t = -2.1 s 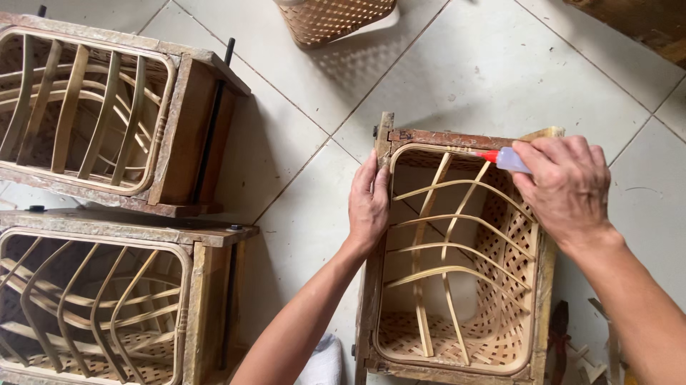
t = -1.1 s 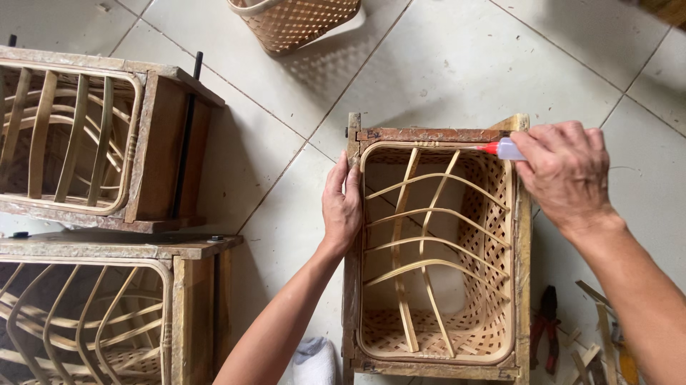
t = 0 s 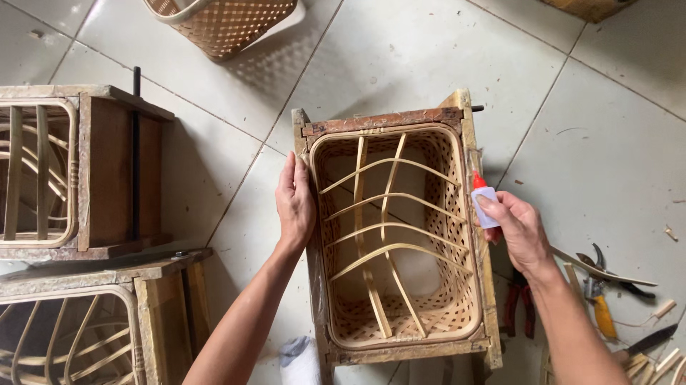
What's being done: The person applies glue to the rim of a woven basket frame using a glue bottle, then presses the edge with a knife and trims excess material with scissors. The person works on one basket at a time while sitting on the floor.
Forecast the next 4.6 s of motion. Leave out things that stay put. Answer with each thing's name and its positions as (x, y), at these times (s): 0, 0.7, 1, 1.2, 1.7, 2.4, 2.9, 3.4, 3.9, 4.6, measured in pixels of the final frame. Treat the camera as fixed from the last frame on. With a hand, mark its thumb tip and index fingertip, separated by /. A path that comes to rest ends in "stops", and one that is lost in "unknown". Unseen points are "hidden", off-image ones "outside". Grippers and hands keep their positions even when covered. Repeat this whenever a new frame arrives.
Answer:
small glue bottle with red nozzle: (485, 203) (488, 235) (485, 237) (491, 261) (492, 281) (505, 335) (500, 347) (504, 371) outside (499, 371)
wooden mold holding a woven basket: (397, 237) (394, 235) (395, 236) (396, 235) (395, 234) (396, 234) (398, 239) (397, 240) (399, 241) (401, 252)
left hand: (300, 166)/(293, 152) (300, 164)/(292, 151) (300, 165)/(290, 151) (300, 165)/(291, 150) (302, 168)/(296, 152) (299, 172)/(301, 157) (300, 188)/(307, 178) (313, 278)/(310, 257) (339, 371)/(321, 316) (340, 375)/(322, 319)
right hand: (487, 202)/(478, 207) (492, 229)/(482, 232) (487, 233)/(480, 238) (492, 260)/(484, 258) (494, 277)/(486, 281) (508, 335)/(496, 329) (503, 349)/(493, 347) (506, 376)/(499, 369) outside/(521, 377) outside/(503, 359)

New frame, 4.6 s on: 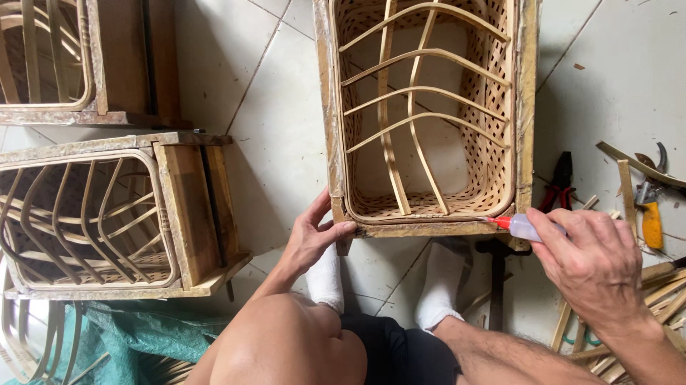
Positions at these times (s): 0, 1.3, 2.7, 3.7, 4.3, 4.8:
small glue bottle with red nozzle: (525, 227) (473, 233) (410, 236) (336, 139) (327, 132) (338, 77)
wooden mold holding a woven basket: (427, 102) (422, 101) (413, 101) (399, 84) (398, 78) (410, 80)
left hand: (352, 226)/(338, 181) (345, 225)/(329, 177) (343, 232)/(326, 177) (323, 204)/(315, 164) stops
right hand: (534, 245)/(532, 211) (482, 253)/(479, 215) (418, 254)/(413, 216) (351, 128)/(325, 118) (340, 120)/(313, 107) (351, 63)/(327, 59)

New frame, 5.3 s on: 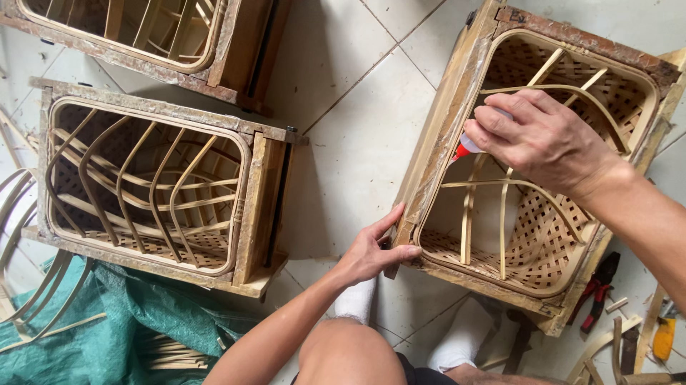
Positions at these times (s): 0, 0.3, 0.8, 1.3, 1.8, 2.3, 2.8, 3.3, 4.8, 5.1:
small glue bottle with red nozzle: (473, 141) (506, 89) (498, 87) (537, 30) (530, 29) outside (583, 32) (598, 48) (669, 85) (664, 85)
wooden mold holding a woven basket: (536, 163) (533, 166) (536, 163) (534, 164) (534, 163) (533, 163) (531, 168) (529, 168) (528, 174) (524, 173)
right hand: (492, 134)/(475, 120) (530, 77)/(515, 66) (522, 76)/(502, 64) (559, 9)/(540, 9) (553, 10)/(537, 3) outside (598, 44)/(602, 19) (602, 61)/(613, 38) (665, 101)/(685, 75) (669, 98)/(682, 78)

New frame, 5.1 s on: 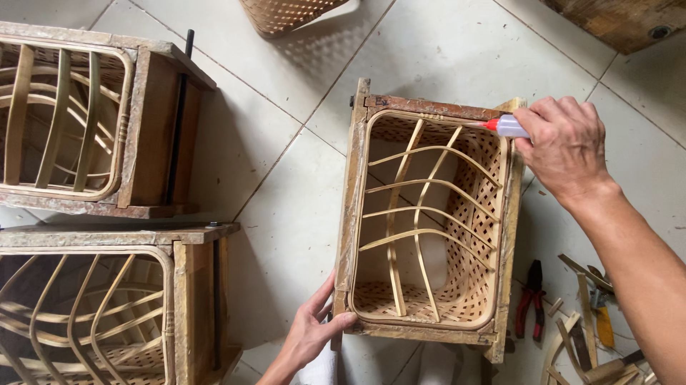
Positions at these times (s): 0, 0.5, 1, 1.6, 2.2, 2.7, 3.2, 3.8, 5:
small glue bottle with red nozzle: (510, 126) (534, 133) (523, 220) (518, 240) (509, 266) (504, 304) (499, 342) (507, 365) (485, 354)
left hand: (354, 315)/(336, 268) (354, 316)/(338, 268) (351, 316)/(335, 272) (349, 317)/(333, 272) (349, 319)/(331, 273) (348, 321)/(333, 275) (347, 326)/(332, 279) (349, 331)/(324, 282) (355, 334)/(326, 280)
right hand: (518, 135)/(520, 119) (542, 139)/(547, 131) (525, 215)/(510, 220) (524, 239)/(506, 241) (514, 267)/(500, 271) (510, 302)/(492, 302) (506, 341)/(488, 339) (500, 379)/(514, 349) (492, 370)/(493, 342)

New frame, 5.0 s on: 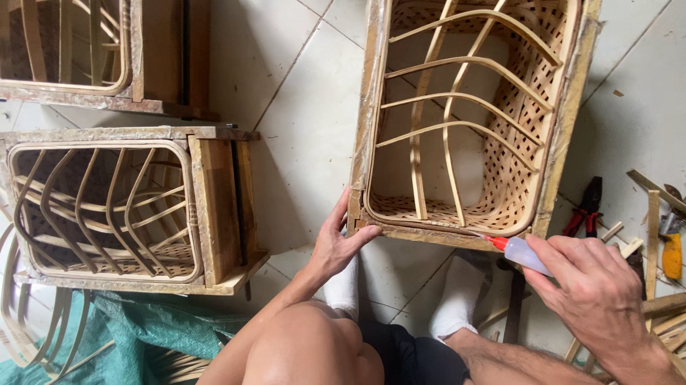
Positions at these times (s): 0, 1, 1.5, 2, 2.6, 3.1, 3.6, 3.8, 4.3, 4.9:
small glue bottle with red nozzle: (523, 253) (470, 247) (435, 243) (425, 220) (334, 160) (335, 103) (326, 85) (335, 60) outside outside
wooden mold holding a woven basket: (469, 111) (475, 103) (475, 94) (473, 88) (467, 97) (474, 94) (480, 92) (481, 94) (489, 96) (478, 109)
left hand: (378, 229)/(352, 180) (375, 231)/(346, 180) (373, 230)/(344, 180) (372, 231)/(344, 183) (357, 211)/(349, 182) (357, 209)/(350, 179) (362, 206)/(353, 178) stops
right hand: (530, 272)/(534, 239) (491, 266)/(490, 229) (462, 259)/(459, 223) (459, 237)/(452, 201) (394, 150)/(365, 135) (398, 83)/(374, 73) (398, 80)/(366, 67) (395, 46)/(370, 33) outside outside

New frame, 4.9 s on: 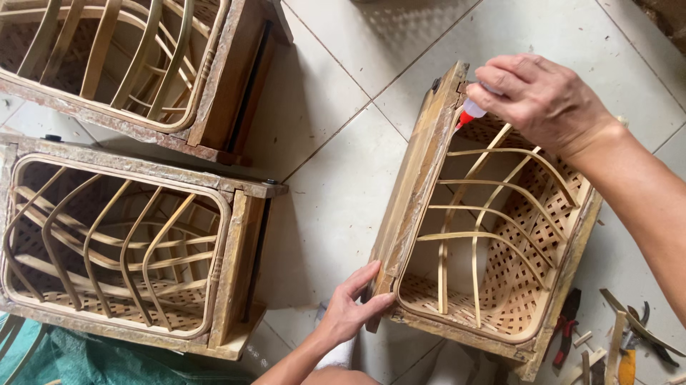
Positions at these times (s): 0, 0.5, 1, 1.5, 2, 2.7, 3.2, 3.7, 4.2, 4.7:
small glue bottle with red nozzle: (475, 107) (481, 103) (526, 67) (544, 124) (558, 129) (651, 179) (622, 254) (616, 250) stops
wooden mold holding a woven basket: (491, 222) (491, 224) (493, 224) (487, 226) (482, 224) (467, 224) (479, 232) (495, 226) outside (476, 200)
left hand: (388, 299)/(379, 263) (389, 299)/(381, 264) (389, 299)/(380, 264) (386, 297)/(379, 262) (384, 296)/(377, 262) (373, 286)/(368, 255) (420, 105)/(416, 123) (439, 81)/(449, 105) (547, 69)/(560, 5) (385, 295)/(367, 256)
right hand: (494, 93)/(478, 86) (500, 89)/(483, 84) (544, 58)/(537, 49) (544, 141)/(554, 116) (559, 141)/(569, 122) (636, 192)/(649, 185) (604, 247)/(624, 249) (611, 140)/(592, 142) outside (459, 333)/(464, 318)

